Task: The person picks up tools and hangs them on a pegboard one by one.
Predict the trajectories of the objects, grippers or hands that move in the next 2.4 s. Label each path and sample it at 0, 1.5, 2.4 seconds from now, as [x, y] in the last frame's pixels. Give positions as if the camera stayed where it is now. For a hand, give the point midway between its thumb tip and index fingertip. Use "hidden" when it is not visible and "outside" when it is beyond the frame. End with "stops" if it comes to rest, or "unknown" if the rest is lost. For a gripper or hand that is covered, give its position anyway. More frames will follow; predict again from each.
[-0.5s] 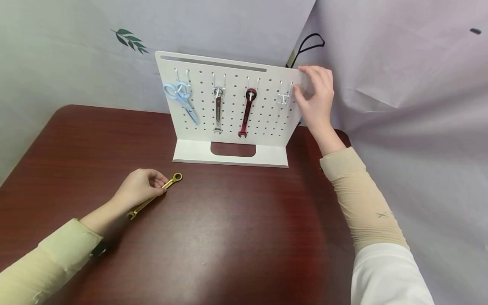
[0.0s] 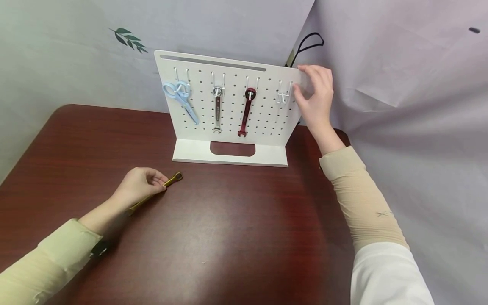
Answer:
gold combination wrench: [156, 193] [239, 149] hidden
left hand: [159, 187] [241, 142] unknown

